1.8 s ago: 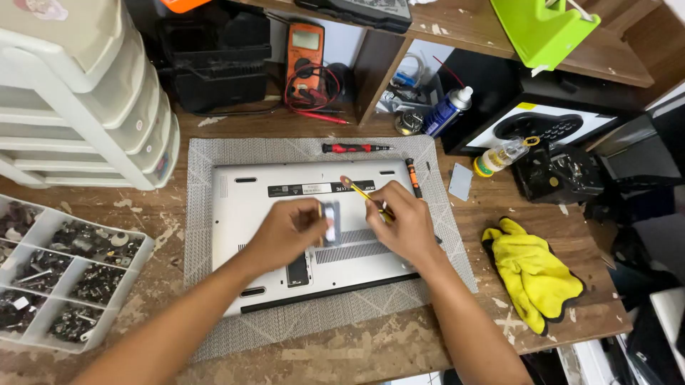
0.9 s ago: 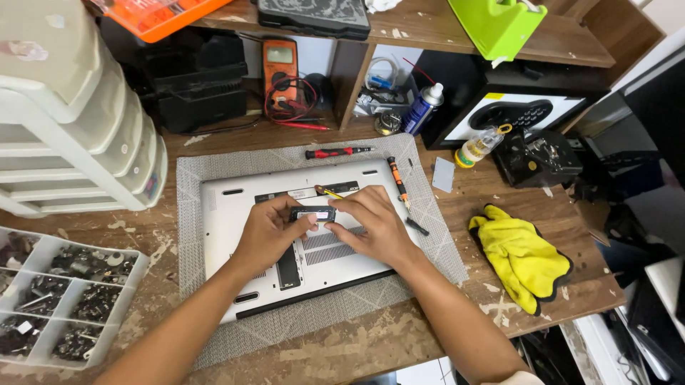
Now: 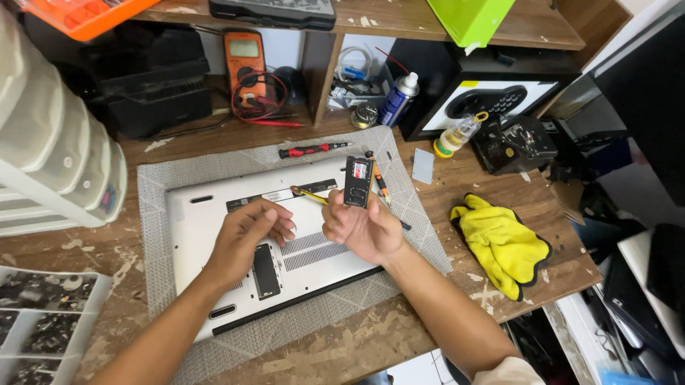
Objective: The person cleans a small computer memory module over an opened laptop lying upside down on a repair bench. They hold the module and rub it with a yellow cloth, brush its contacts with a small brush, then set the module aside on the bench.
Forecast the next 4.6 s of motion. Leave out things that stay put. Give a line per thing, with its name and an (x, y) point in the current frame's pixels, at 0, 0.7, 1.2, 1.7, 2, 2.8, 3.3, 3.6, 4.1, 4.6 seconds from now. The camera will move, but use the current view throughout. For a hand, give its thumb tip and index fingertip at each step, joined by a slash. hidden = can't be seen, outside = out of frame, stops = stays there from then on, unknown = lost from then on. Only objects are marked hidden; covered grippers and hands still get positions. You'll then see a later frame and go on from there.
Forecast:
black memory module: (358, 182) (356, 189) (356, 189) (350, 201) (342, 209) (292, 233) (303, 229) (295, 229) stops
yellow cloth with dark trim: (500, 245) (500, 245) (500, 245) (500, 245) (500, 245) (500, 245) (500, 245) (500, 245) (494, 231) (426, 238)
left hand: (274, 211)/(291, 218) (281, 216)/(292, 224) (281, 218)/(293, 227) (283, 219)/(292, 227) (283, 219)/(293, 227) (290, 225)/(291, 219) (295, 236)/(287, 228) (290, 233)/(281, 227) (290, 229)/(281, 227) (289, 225)/(279, 213)
right hand: (370, 205)/(339, 202) (368, 209)/(331, 206) (368, 211)/(331, 208) (360, 229)/(325, 219) (349, 234)/(314, 226) (315, 232)/(302, 254) (319, 220)/(315, 230) (369, 221)/(366, 214) (479, 234)/(489, 226) (404, 208)/(422, 217)

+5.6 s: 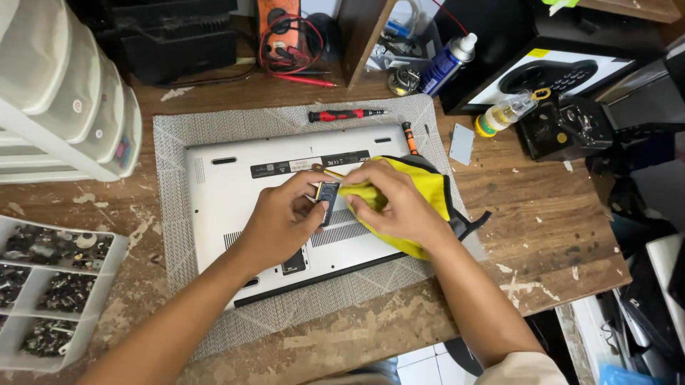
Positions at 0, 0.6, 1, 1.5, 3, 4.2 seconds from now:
right hand: (350, 201)/(343, 189) (343, 200)/(349, 199) (342, 198)/(350, 197) (339, 202)/(347, 201) (343, 192)/(351, 193) (340, 204)/(347, 204)

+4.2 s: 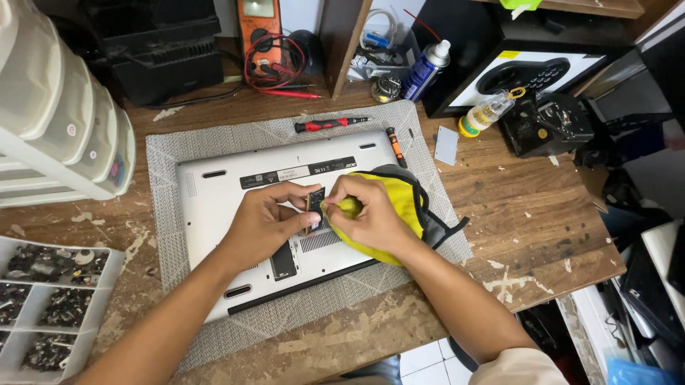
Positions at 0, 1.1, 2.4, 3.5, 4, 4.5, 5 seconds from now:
left hand: (316, 218)/(318, 190) (315, 219)/(316, 191) (323, 241)/(322, 183) (325, 244)/(323, 188) (329, 245)/(323, 185) stops

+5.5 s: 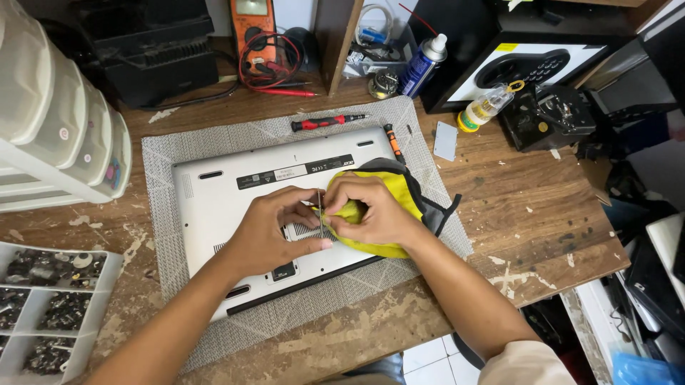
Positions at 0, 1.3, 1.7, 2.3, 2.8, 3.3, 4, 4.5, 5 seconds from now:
black memory module: (320, 215) (321, 215) (320, 215) (308, 205) (309, 209) (312, 211) (312, 211) (310, 206) (309, 204)
left hand: (328, 248)/(322, 196) (326, 250)/(323, 199) (325, 249)/(322, 198) (315, 238)/(316, 176) (314, 243)/(315, 175) (317, 246)/(318, 179) (318, 248)/(318, 179) (315, 243)/(312, 176) (316, 238)/(308, 173)
right hand: (322, 219)/(330, 216) (324, 224)/(328, 220) (323, 223)/(328, 220) (329, 216)/(337, 210) (329, 198)/(337, 191) (328, 202)/(344, 192) (328, 206)/(344, 200) (322, 229)/(335, 223) (324, 224)/(337, 222)

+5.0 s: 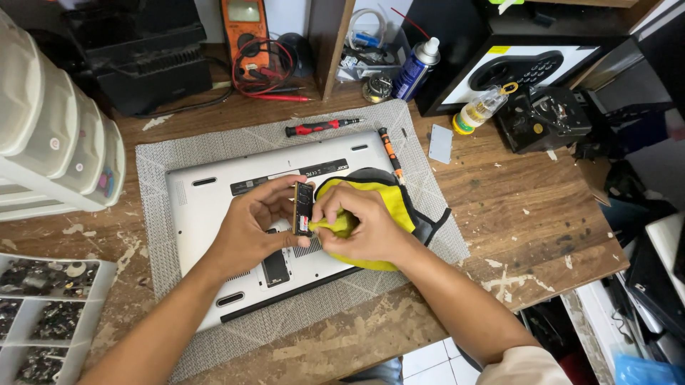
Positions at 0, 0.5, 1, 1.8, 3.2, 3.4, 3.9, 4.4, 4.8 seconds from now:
black memory module: (303, 210) (305, 211) (306, 216) stops
left hand: (310, 244)/(302, 179) (310, 249)/(304, 182) (311, 252)/(308, 185) (312, 250)/(309, 182) (313, 253)/(311, 189) (314, 254)/(313, 191) (312, 253)/(312, 189) (314, 257)/(315, 192) (311, 253)/(309, 188)
right hand: (317, 229)/(330, 227) (318, 235)/(333, 234) (319, 223)/(338, 220) (322, 218)/(340, 217) (315, 220)/(339, 222) stops

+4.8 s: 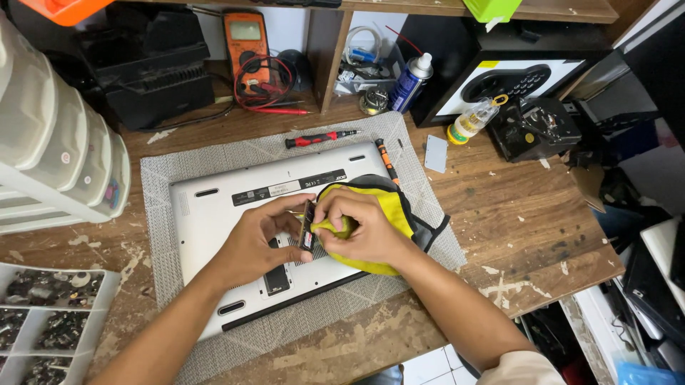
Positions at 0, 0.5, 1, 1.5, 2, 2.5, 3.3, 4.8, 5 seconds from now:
black memory module: (307, 226) (309, 228) (305, 223) (306, 227) (306, 223) (304, 221) (300, 217) (286, 212) (290, 214)
left hand: (310, 261)/(308, 198) (314, 264)/(313, 201) (311, 259)/(307, 196) (311, 262)/(309, 198) (312, 258)/(311, 192) (310, 257)/(305, 191) (310, 251)/(299, 189) (302, 224)/(302, 201) (304, 225)/(303, 203)
right hand: (314, 230)/(340, 233) (312, 232)/(338, 235) (315, 236)/(340, 236) (321, 218)/(345, 220) (328, 204)/(351, 209) (317, 233)/(343, 234) (313, 247)/(343, 248) (316, 220)/(339, 224) (316, 220)/(338, 226)

